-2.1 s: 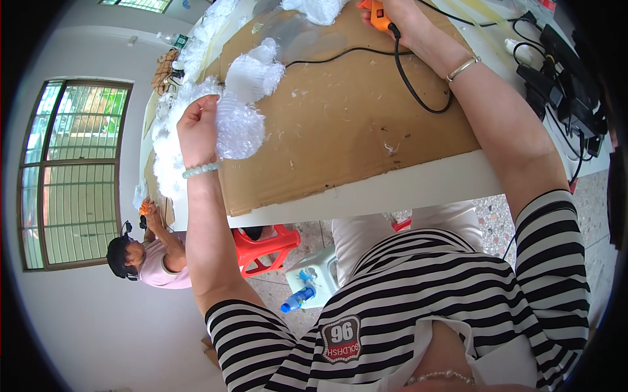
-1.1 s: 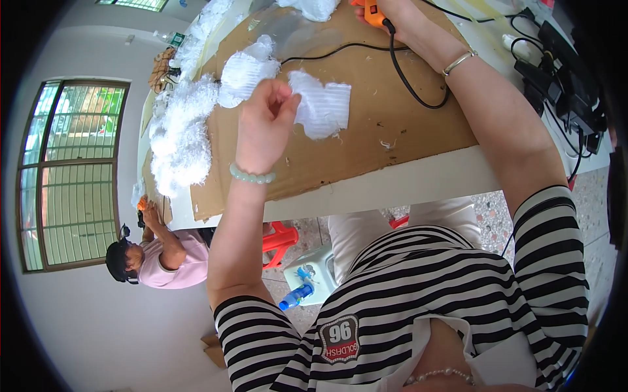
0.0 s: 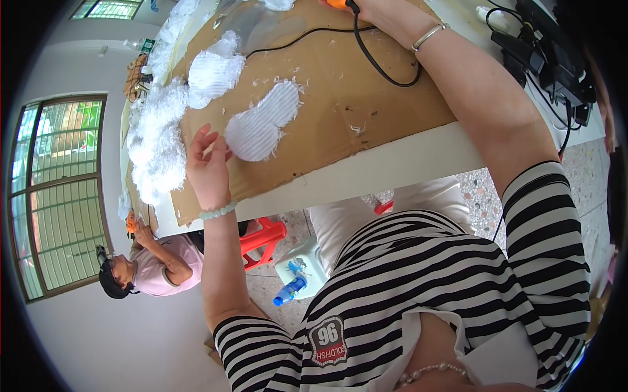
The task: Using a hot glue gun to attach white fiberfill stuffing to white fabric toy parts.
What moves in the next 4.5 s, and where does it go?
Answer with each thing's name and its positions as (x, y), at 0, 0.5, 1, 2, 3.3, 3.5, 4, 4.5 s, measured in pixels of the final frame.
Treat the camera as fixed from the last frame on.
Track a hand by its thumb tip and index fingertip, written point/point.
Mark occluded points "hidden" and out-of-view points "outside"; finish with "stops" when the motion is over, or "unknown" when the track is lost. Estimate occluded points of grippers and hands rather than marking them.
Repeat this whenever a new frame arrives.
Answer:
white ribbed furry fabric piece: (262, 122) (255, 121) (305, 100) (283, 118) stops
orange hot glue gun: (338, 4) outside outside outside outside outside stops
left hand: (219, 135)/(213, 126) (297, 110)/(291, 105) (306, 113)/(293, 98) (454, 334)/(485, 341) (267, 34)/(255, 23) (272, 34)/(262, 20) (274, 39)/(257, 31) (275, 36)/(261, 26)

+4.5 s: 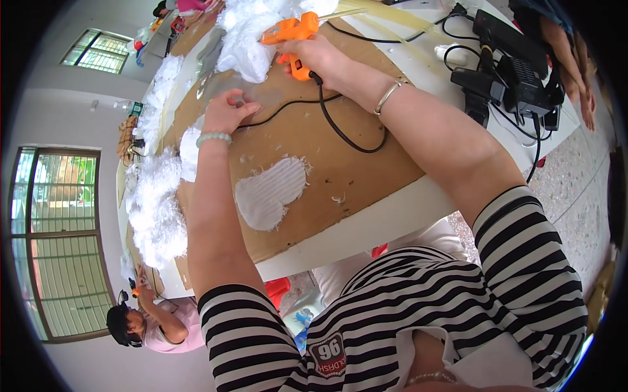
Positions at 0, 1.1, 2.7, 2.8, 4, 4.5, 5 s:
orange hot glue gun: (292, 37) (292, 39) (301, 70) (303, 70) (307, 74) stops
clear plastic sheet: (259, 101) (243, 96) (219, 192) (223, 190) (271, 188) stops
left hand: (254, 107)/(241, 97) (221, 87)/(218, 88) (193, 201)/(187, 183) (197, 199)/(193, 180) (239, 184)/(247, 173) (236, 187)/(236, 177) (239, 192)/(234, 181)
right hand: (279, 45)/(276, 47) (279, 50)/(278, 52) (295, 49)/(286, 46) (290, 48)/(284, 47) (277, 51)/(274, 50) stops

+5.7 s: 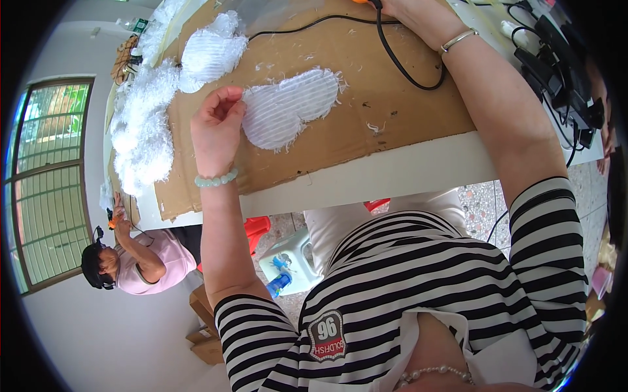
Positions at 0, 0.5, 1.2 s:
orange hot glue gun: (361, 2) outside (258, 24)
left hand: (240, 104)/(238, 90) (237, 104)/(239, 94) (313, 166)/(301, 136)
right hand: outside outside (249, 48)/(250, 51)

